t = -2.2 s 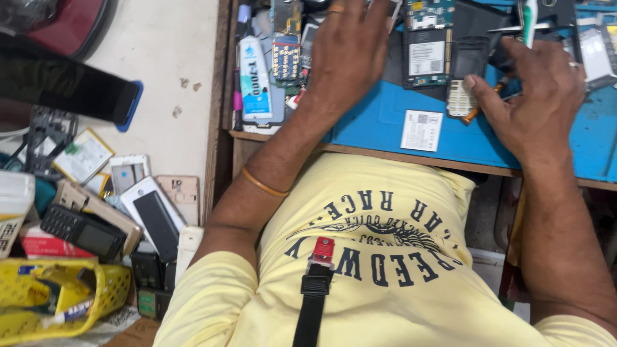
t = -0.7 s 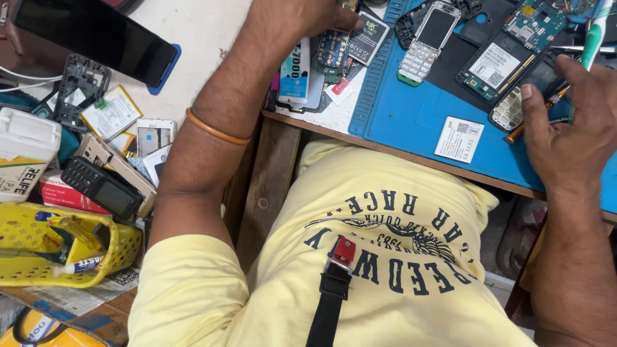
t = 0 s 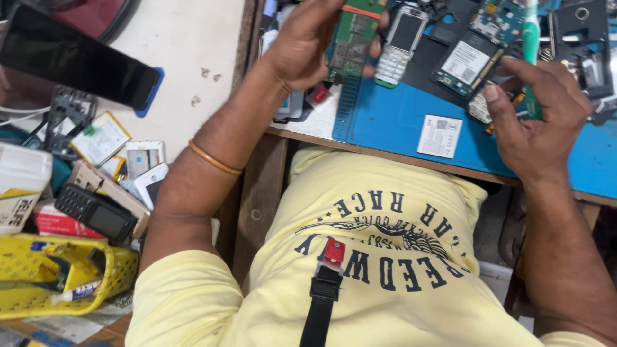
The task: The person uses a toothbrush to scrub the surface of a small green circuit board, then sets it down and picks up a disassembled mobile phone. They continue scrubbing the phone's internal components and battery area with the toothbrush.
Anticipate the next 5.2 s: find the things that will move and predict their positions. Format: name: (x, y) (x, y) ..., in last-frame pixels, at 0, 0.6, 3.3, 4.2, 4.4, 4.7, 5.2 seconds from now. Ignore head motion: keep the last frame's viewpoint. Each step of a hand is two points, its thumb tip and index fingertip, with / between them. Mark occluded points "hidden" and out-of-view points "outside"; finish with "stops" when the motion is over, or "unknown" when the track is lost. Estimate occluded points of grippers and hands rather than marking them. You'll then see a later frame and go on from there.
green and white toothbrush: (531, 40) hidden (547, 42) (543, 60) (540, 16) (540, 19) (518, 16)
disassembled smartphone with white label: (478, 48) (478, 48) (480, 40) (480, 77) (482, 82) (481, 84) (479, 79)
bundle of green circuit boards with blue keypad board: (357, 29) (595, 59) outside stops
left hand: outside/(378, 8) (504, 95)/(516, 51) unknown
right hand: (498, 93)/(513, 72) (575, 71)/(574, 42) (493, 57)/(538, 6) (513, 70)/(514, 64) (515, 69)/(516, 67) (517, 71)/(514, 67) (514, 68)/(504, 67)

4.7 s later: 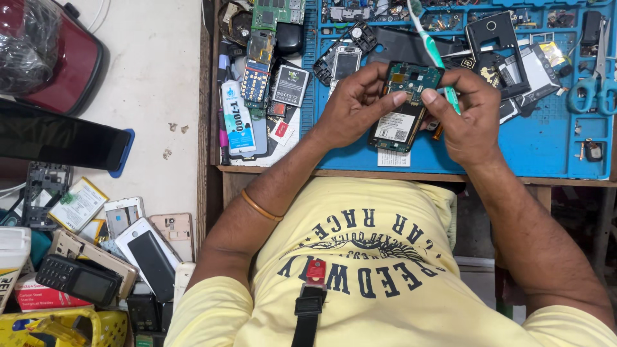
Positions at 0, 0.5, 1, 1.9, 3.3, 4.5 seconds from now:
green and white toothbrush: (433, 51) (417, 51) (414, 58) (414, 45) (433, 44) (414, 57)
left hand: (400, 100)/(404, 80) (394, 98)/(402, 78) (392, 94)/(391, 100) (396, 96)/(401, 85) (395, 100)/(407, 82) (388, 88)/(392, 83)
right hand: (428, 92)/(427, 89) (425, 90)/(419, 90) (423, 95)/(418, 96) (427, 91)/(421, 99) (438, 85)/(425, 86) (417, 99)/(412, 99)

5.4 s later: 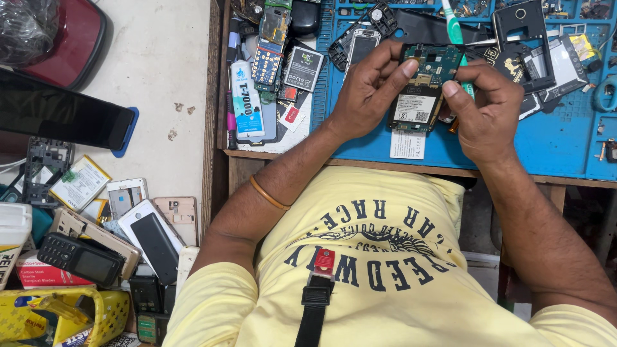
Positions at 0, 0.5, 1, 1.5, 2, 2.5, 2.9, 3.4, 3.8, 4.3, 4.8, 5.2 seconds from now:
disassembled smartphone with white label: (423, 87) (419, 97) (419, 103) (436, 93) (431, 84) (431, 83) (430, 83) (430, 82) (429, 82) (429, 86) (429, 95) (430, 95)
left hand: (411, 70)/(418, 60) (417, 77)/(419, 62) (423, 82)/(425, 68) (427, 92)/(431, 82) (421, 81)/(426, 71) (421, 82)/(425, 70) (420, 82)/(425, 71) (417, 79)/(427, 66) (414, 72)/(426, 59) (414, 77)/(427, 61) (419, 83)/(427, 77) (419, 83)/(426, 76)
right hand: (448, 85)/(443, 86) (439, 94)/(441, 87) (439, 89)/(439, 90) (462, 72)/(459, 90) (461, 73)/(447, 82) (454, 79)/(444, 83) (453, 77)/(443, 84) (454, 77)/(442, 82) (452, 81)/(441, 81) (453, 84)/(445, 85) (450, 84)/(450, 92) (450, 86)/(450, 93)

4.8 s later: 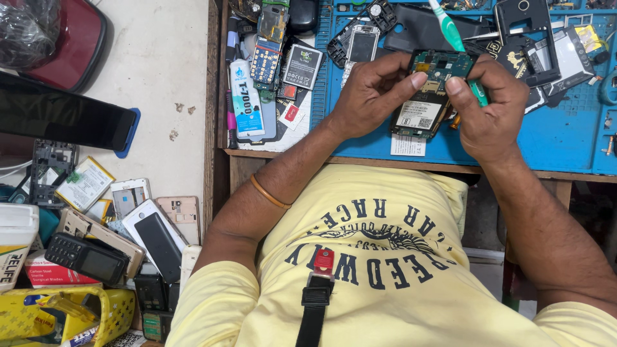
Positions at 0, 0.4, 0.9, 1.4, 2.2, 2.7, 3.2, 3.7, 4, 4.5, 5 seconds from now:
green and white toothbrush: (452, 35) (451, 35) (452, 34) (458, 34) (488, 33) (495, 31) (485, 30) (465, 34) (450, 39) (446, 40) (468, 41)
disassembled smartphone with white label: (430, 93) (431, 94) (431, 93) (432, 92) (451, 84) (452, 91) (442, 95) (436, 87) (426, 99) (426, 101) (392, 49)
left hand: (419, 82)/(428, 75) (419, 82)/(426, 75) (419, 82)/(428, 72) (418, 86)/(428, 67) (427, 98)/(439, 77) (431, 107)/(441, 76) (430, 95)/(434, 84) (424, 84)/(430, 76) (420, 80)/(427, 73) (420, 83)/(424, 75) (373, 33)/(379, 26)
right hand: (451, 82)/(452, 91) (451, 84)/(451, 92) (451, 85)/(451, 92) (449, 87)/(451, 89) (459, 94)/(469, 68) (473, 86)/(472, 73) (485, 65)/(475, 67) (464, 73)/(456, 74) (451, 81)/(448, 84) (449, 81)/(445, 84) (482, 70)/(482, 39)

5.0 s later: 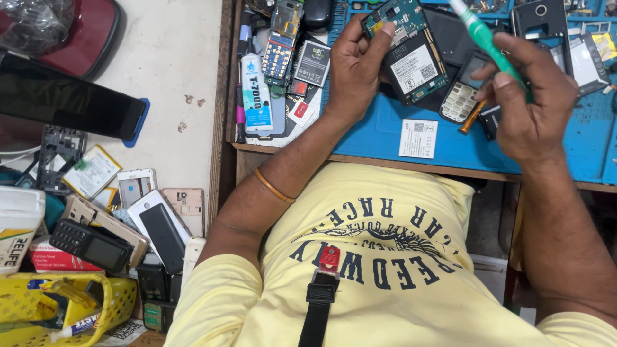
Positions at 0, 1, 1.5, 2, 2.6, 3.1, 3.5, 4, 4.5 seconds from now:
green and white toothbrush: (485, 40) (504, 44) (468, 61) (496, 58) (470, 73) (502, 51) (499, 48) (481, 70) (490, 68)
disassembled smartphone with white label: (406, 48) (419, 80) (421, 94) (419, 84) (429, 73) (429, 67) (427, 74) (416, 79) (428, 77)
left hand: (388, 31)/(394, 24) (420, 59)/(429, 40) (423, 73)/(428, 63) (414, 64)/(422, 52) (414, 56)/(421, 53) (406, 46)/(416, 45) (406, 46)/(416, 47) (404, 46)/(409, 53) (408, 50)/(421, 46)
right hand: (498, 71)/(499, 40) (519, 63)/(540, 68) (502, 60)/(529, 64) (512, 64)/(534, 67) (499, 80)/(528, 72) (534, 63)/(555, 64) (533, 66)/(556, 68) (507, 79)/(543, 74) (513, 74)/(540, 73)

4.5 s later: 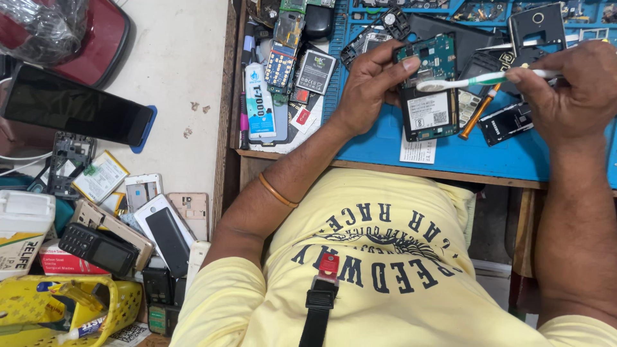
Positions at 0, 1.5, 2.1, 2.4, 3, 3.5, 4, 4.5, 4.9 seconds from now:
green and white toothbrush: (490, 78) (536, 67) (525, 67) (534, 61) (522, 67) (525, 68) (514, 68) (501, 74) (564, 32)
disassembled smartphone with white label: (428, 88) (437, 76) (436, 73) (436, 69) (436, 64) (442, 66) (418, 76) (424, 84) (419, 86)
left hand: (408, 62)/(420, 58) (424, 95)/(434, 64) (423, 94)/(432, 65) (423, 90)/(430, 60) (420, 87)/(427, 58) (423, 86)/(430, 57) (397, 57)/(409, 51) (405, 62)/(416, 57) (401, 59)/(413, 56)
right hand: (513, 84)/(540, 82) (563, 72)/(568, 74) (547, 75)/(557, 73) (566, 67)/(572, 70) (561, 78)/(571, 77) (556, 79)/(577, 84) (545, 77)/(562, 82) (527, 81)/(551, 80) (561, 65)/(568, 68)

